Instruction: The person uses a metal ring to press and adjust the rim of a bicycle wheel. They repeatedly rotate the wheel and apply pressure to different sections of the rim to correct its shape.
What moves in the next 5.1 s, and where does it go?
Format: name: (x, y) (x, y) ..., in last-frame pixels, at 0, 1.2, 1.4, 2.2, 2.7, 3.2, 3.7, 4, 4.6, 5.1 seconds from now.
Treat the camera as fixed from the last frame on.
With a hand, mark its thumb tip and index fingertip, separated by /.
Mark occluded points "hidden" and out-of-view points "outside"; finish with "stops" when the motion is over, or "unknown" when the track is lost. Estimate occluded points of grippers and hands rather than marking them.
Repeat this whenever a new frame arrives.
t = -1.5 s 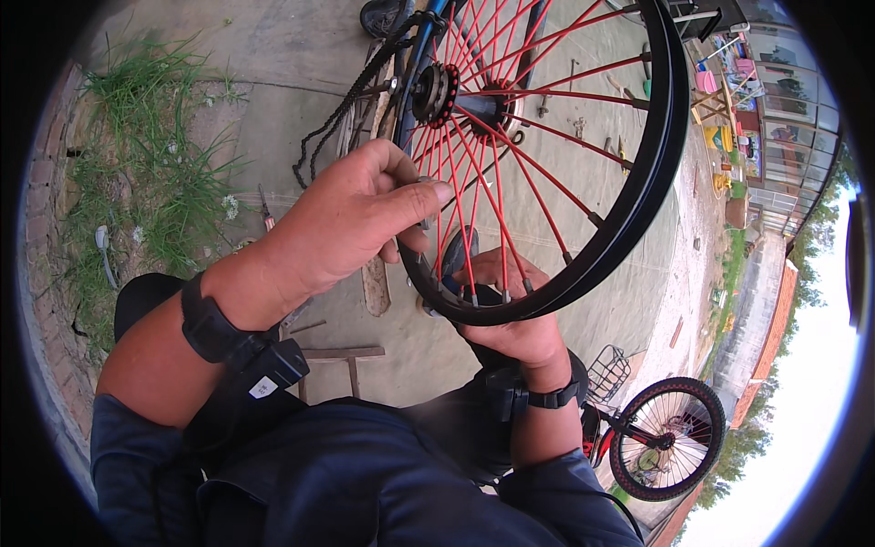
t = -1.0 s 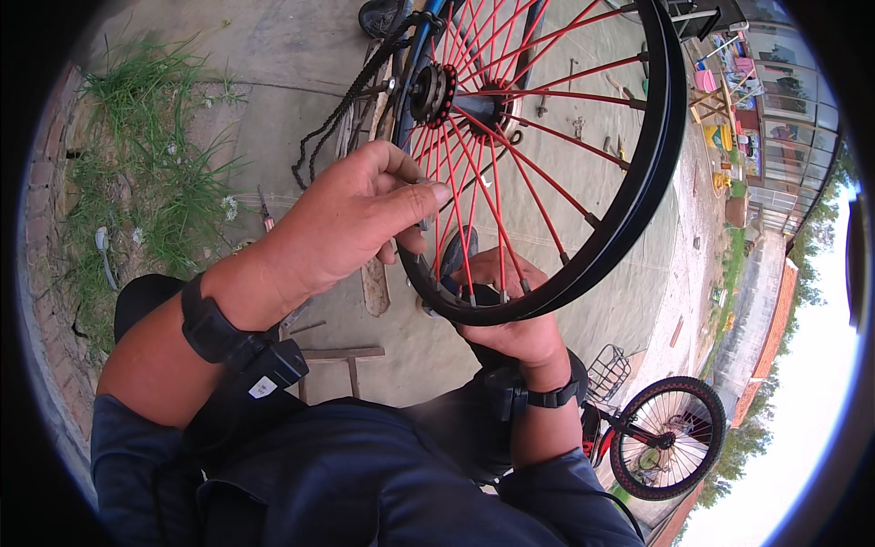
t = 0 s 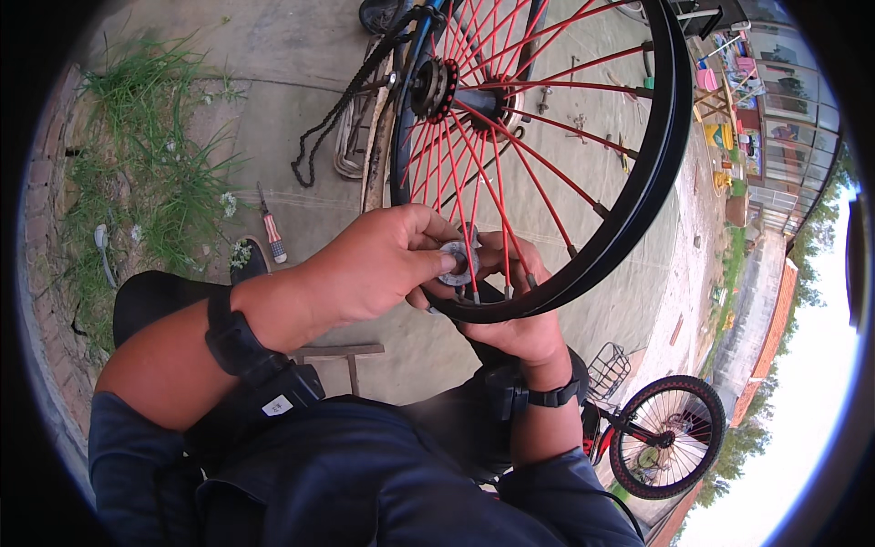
round metal spoke wrench ring: (457, 263) (443, 257) (437, 241) (405, 253) (404, 252) (421, 276) (424, 258) (425, 248) (430, 233) (409, 220)
left hand: (454, 258)/(459, 245) (435, 247)/(447, 259) (432, 238)/(450, 248) (409, 245)/(438, 264) (410, 240)/(441, 256) (407, 260)/(415, 225) (410, 251)/(419, 214) (415, 237)/(428, 207) (418, 216)/(431, 203) (402, 209)/(419, 202)
right hand: (452, 315)/(478, 242) (456, 303)/(471, 238) (456, 308)/(469, 241) (459, 310)/(470, 235) (458, 307)/(468, 236) (455, 312)/(460, 237) (454, 312)/(460, 240) (454, 311)/(460, 238) (455, 312)/(460, 237) (460, 309)/(466, 241)

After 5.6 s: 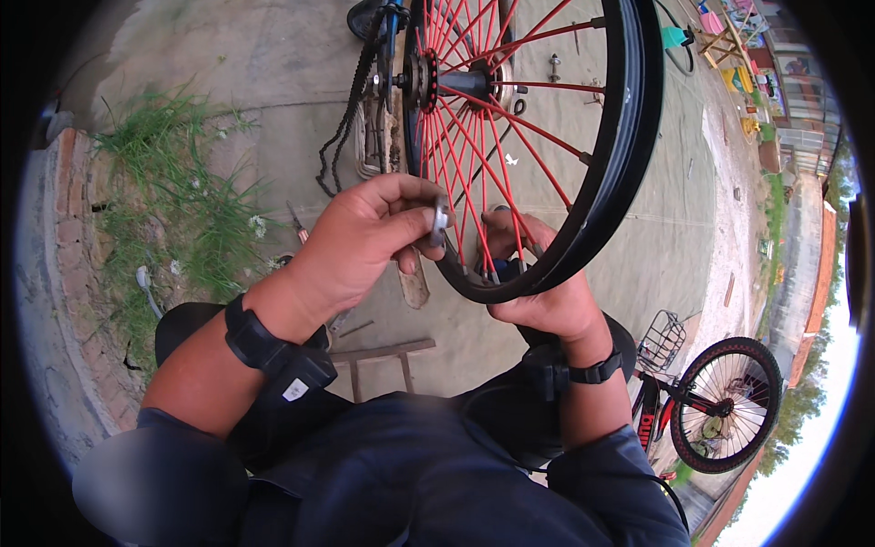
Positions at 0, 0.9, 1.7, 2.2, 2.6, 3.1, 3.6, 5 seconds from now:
round metal spoke wrench ring: (439, 222) (489, 253) (492, 254) (492, 257) (490, 256) stops
left hand: (428, 210)/(442, 199) (475, 246)/(479, 233) (478, 249)/(484, 234) (483, 250)/(479, 239) (483, 246)/(474, 237) (482, 258)/(478, 240) (480, 248)/(478, 233) (469, 254)/(469, 239)
right hand: (493, 291)/(490, 217) (471, 280)/(495, 238) (472, 281)/(505, 246) (476, 291)/(498, 223) (477, 288)/(506, 240) (480, 289)/(507, 240) (475, 281)/(497, 234) (476, 294)/(498, 231)

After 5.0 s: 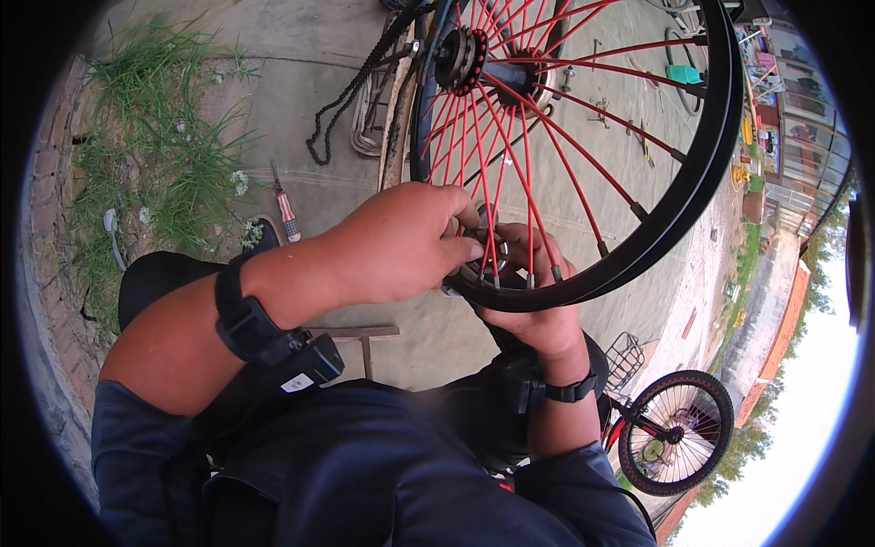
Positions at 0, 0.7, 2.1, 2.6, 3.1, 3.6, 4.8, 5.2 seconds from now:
left hand: (468, 250)/(469, 234) (466, 253)/(467, 246) (477, 262)/(483, 241) (493, 265)/(483, 246) (498, 268)/(460, 264) (502, 266)/(458, 256) (497, 265)/(461, 247) (496, 259)/(464, 257)

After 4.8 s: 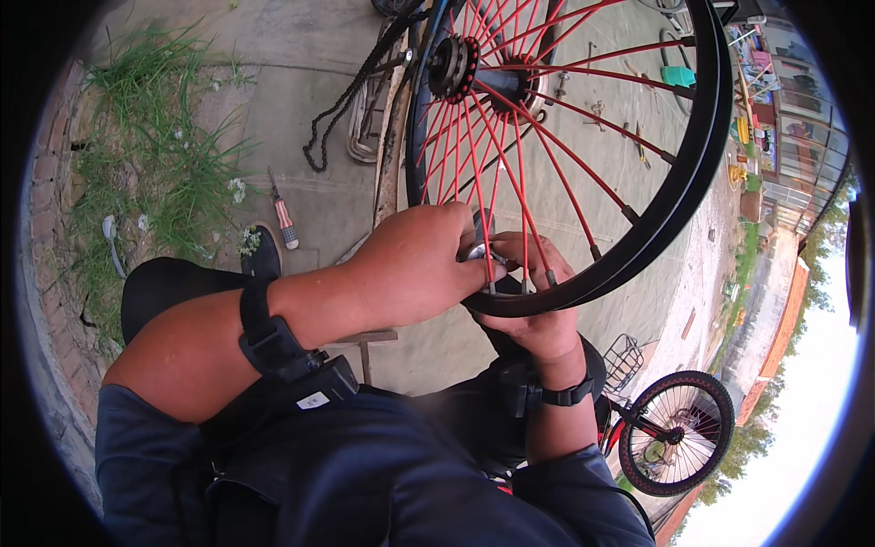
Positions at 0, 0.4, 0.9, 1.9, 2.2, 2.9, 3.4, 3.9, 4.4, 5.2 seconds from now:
round metal spoke wrench ring: (483, 261) (484, 266) (484, 257) (439, 173) (440, 176) (436, 175) (432, 175) (431, 174) (426, 172) (447, 225)
left hand: (492, 269)/(457, 252) (491, 264)/(460, 262) (492, 255)/(460, 254) (445, 160)/(431, 171) (445, 164)/(431, 175) (430, 169)/(431, 169) (426, 172)/(431, 169) (424, 171)/(430, 167) (420, 168)/(429, 163) (450, 223)/(462, 208)
right hand: (466, 298)/(485, 249) (471, 298)/(492, 247) (471, 289)/(495, 248) (505, 287)/(520, 285) (488, 297)/(506, 289) (467, 297)/(485, 279) (468, 296)/(485, 281) (469, 296)/(487, 282) (469, 299)/(484, 279) (548, 268)/(517, 265)

